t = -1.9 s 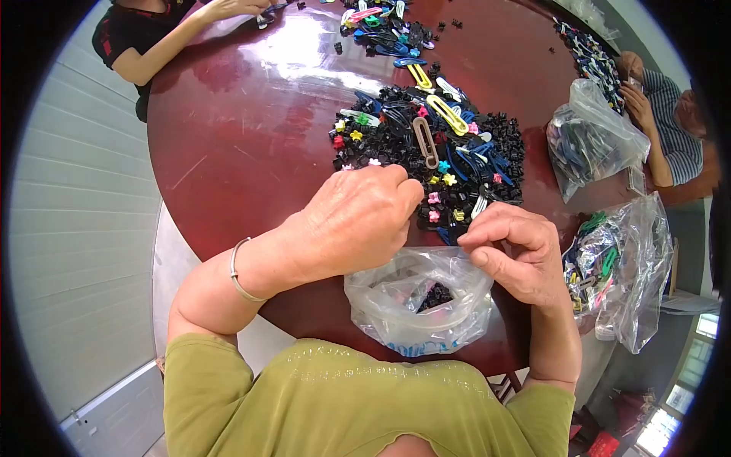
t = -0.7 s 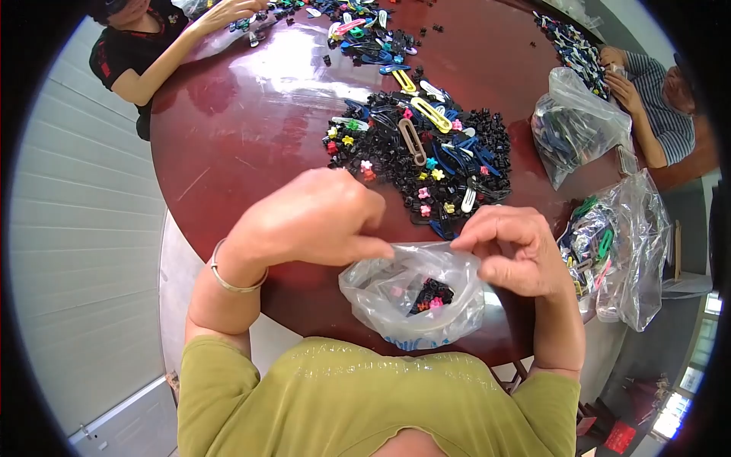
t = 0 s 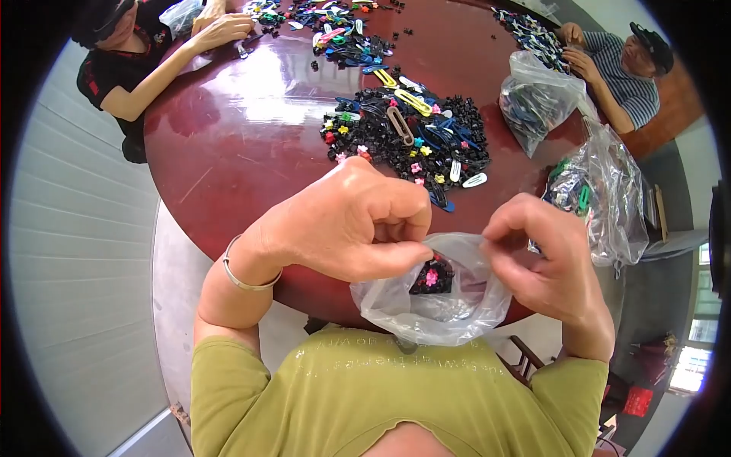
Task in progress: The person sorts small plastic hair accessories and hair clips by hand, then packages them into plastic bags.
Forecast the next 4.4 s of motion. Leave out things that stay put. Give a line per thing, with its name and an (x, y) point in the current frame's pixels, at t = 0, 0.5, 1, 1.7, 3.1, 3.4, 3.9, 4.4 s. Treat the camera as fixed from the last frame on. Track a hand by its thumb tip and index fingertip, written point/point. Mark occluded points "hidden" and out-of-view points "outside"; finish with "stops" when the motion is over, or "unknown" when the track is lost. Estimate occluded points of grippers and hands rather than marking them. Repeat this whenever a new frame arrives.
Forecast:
clear plastic bag with blue print: (432, 290) (456, 263) (427, 283) (438, 305) (417, 261) stops
heap of mixed hair clips: (408, 137) (408, 137) (408, 137) (408, 137) (408, 137) (412, 128) (423, 131) (416, 122)
left hand: (418, 256)/(395, 247) (400, 264)/(389, 256) (397, 267)/(379, 249) (404, 320)/(393, 304) (387, 142)/(378, 145) (347, 132)/(326, 108) (393, 155)/(397, 122) (361, 206)/(352, 163)
right hand: (490, 248)/(494, 233) (312, 355)/(279, 322) (266, 397)/(245, 391) (365, 218)/(359, 205) (425, 187)/(424, 159) (421, 187)/(426, 161) (423, 178)/(427, 152) (408, 212)/(404, 179)

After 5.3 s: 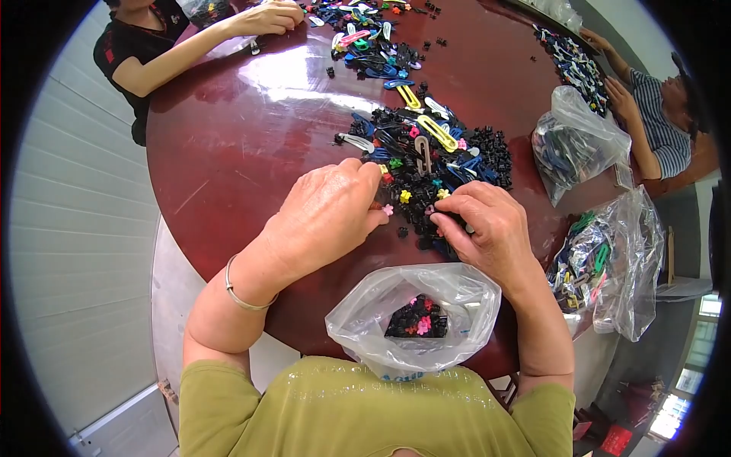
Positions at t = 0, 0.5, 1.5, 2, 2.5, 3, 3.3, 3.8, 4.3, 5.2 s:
clear plastic bag with blue print: (413, 318) (413, 318) (413, 318) (413, 318) (405, 306) (417, 335) (407, 320) (404, 326) (410, 322) (410, 322)
left hand: (376, 214)/(366, 186) (385, 210)/(387, 187) (390, 208)/(390, 193) (394, 252)/(395, 231) (393, 276)/(385, 236) (411, 298)/(400, 296) (402, 249)/(383, 253) (363, 263)/(369, 259) (365, 234)/(362, 212) (384, 314)/(384, 302)
right hand: (440, 217)/(446, 210) (470, 197)/(463, 196) (434, 225)/(440, 210) (458, 214)/(460, 203) (435, 245)/(436, 224) (458, 217)/(457, 201) (463, 295)/(464, 273) (411, 243)/(412, 232) (413, 238)/(410, 224) (402, 236)/(396, 222)

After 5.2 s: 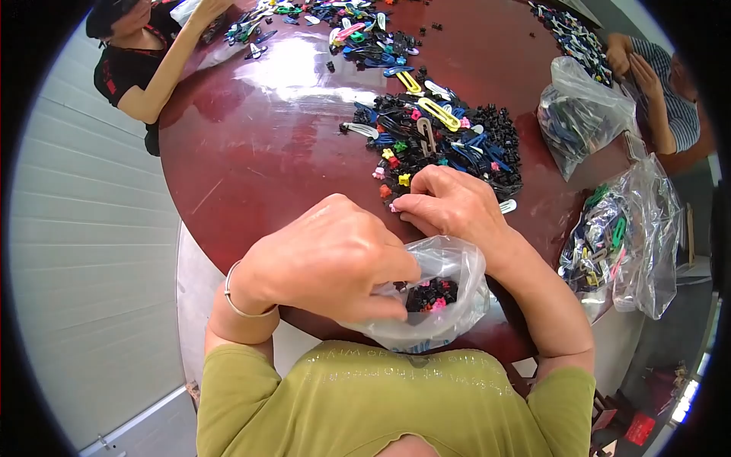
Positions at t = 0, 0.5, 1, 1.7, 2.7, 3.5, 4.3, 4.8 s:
clear plastic bag with blue print: (426, 295) (426, 295) (426, 295) (426, 295) (415, 316) (400, 287) stops
small pink flower clip: (394, 207) (408, 197) (412, 281) stops
small orange flower clip: (385, 191) (385, 191) (385, 191) (385, 191) (385, 191) (385, 191) (387, 234) (389, 271)
left hand: (394, 294)/(393, 281) (381, 212)/(378, 199) (382, 208)/(380, 194) (396, 273)/(391, 240) (417, 289)/(414, 285) (378, 205)/(367, 186) (380, 196)/(373, 186) (387, 285)/(382, 247)
right hand: (411, 218)/(403, 204) (417, 206)/(427, 201) (445, 214)/(451, 207) (408, 204)/(408, 194) (450, 310)/(457, 309) (428, 203)/(426, 183) (414, 196)/(416, 186) (416, 189)/(423, 179)

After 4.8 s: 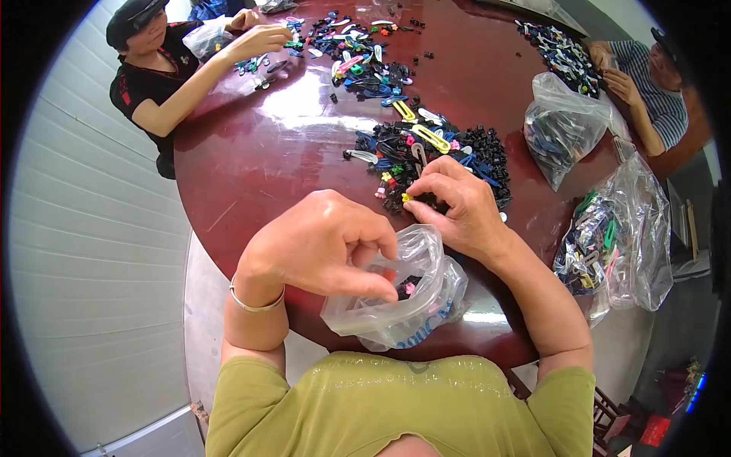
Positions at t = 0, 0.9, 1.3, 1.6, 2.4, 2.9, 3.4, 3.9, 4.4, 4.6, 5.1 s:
clear plastic bag with blue print: (400, 291) (423, 320) (416, 298) (441, 312) (430, 283) (443, 302) (453, 314) (489, 332) (456, 335) (464, 325) (472, 303)
small pink flower clip: (409, 288) (416, 291) (420, 292) (422, 288) (428, 278) (436, 298) (444, 317) (464, 342) hidden hidden hidden
small yellow flower clip: (405, 199) (407, 266) (407, 306) (415, 305) (434, 305) stops
small orange flower clip: (388, 275) (418, 283) (432, 286) (431, 289) (439, 266) (448, 285) (455, 302) (477, 312) hidden hidden hidden
left hand: (386, 287)/(381, 254) (422, 276)/(415, 269) (409, 208)/(406, 214) (420, 213)/(412, 215) (409, 204)/(406, 208) (435, 273)/(443, 268) (442, 274)/(434, 288) (466, 271)/(457, 305) (463, 290)/(455, 293) (460, 283)/(456, 280) (444, 277)/(448, 267)
right hand: (412, 206)/(417, 196) (445, 281)/(453, 250) (480, 265)/(483, 259) (506, 290)/(503, 271) (469, 264)/(466, 227) (495, 263)/(478, 250) (483, 356)/(493, 325) (509, 367)/(512, 362) (479, 359)/(481, 343) (504, 307)/(497, 280) (503, 282)/(502, 262)

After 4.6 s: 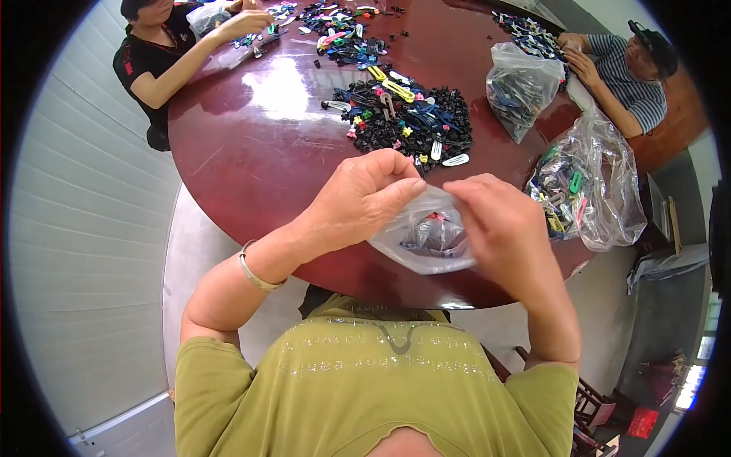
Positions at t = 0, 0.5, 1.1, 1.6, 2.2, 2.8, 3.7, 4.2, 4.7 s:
clear plastic bag with blue print: (426, 231) (433, 212) (429, 214) (434, 216) (419, 224) stops
left hand: (418, 184)/(415, 186) (403, 182)/(406, 171) (402, 175)/(420, 171) (385, 225)/(410, 193) (353, 146)/(350, 133) (354, 109)/(352, 94) (360, 109)/(368, 99) (376, 137)/(384, 121) (379, 138)/(381, 124)
right hand: (464, 211)/(451, 179) (461, 191)/(458, 173) (464, 238)/(456, 198) (460, 252)/(457, 192) (422, 147)/(420, 137) (411, 149)/(410, 130) (418, 135)/(416, 116) (416, 128)/(413, 116) (450, 184)/(424, 151)

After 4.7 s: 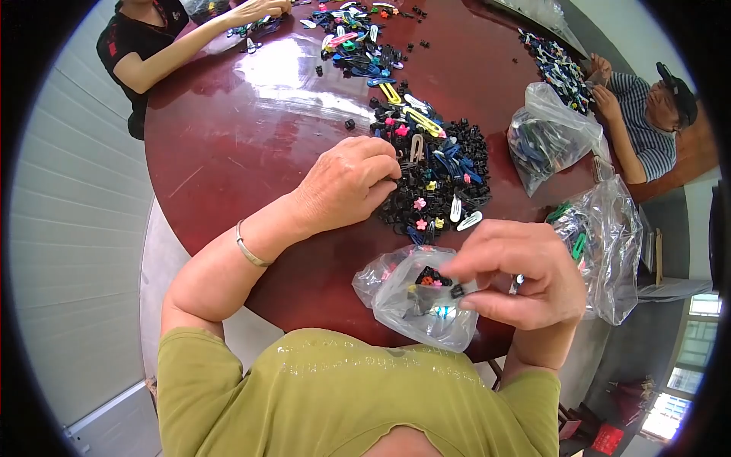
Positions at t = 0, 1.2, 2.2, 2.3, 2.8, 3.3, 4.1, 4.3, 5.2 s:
heap of mixed hair clips: (428, 171) (428, 171) (429, 171) (429, 169) (419, 167) (426, 171) (414, 170) (401, 165) (412, 166)
left hand: (386, 185)/(392, 173) (390, 171)/(395, 147) (389, 231)/(408, 205) (390, 224)/(406, 199) (377, 152)/(381, 118) (381, 168)/(379, 122) (384, 153)/(376, 125) (362, 121)/(352, 96) (393, 82)/(372, 43)
right hand: (468, 295)/(450, 259) (445, 201)/(447, 188) (462, 286)/(463, 271) (448, 281)/(447, 269) (449, 176)/(458, 152) (479, 158)/(490, 134) (442, 164)/(446, 129) (419, 179)/(427, 136) (412, 177)/(418, 141)

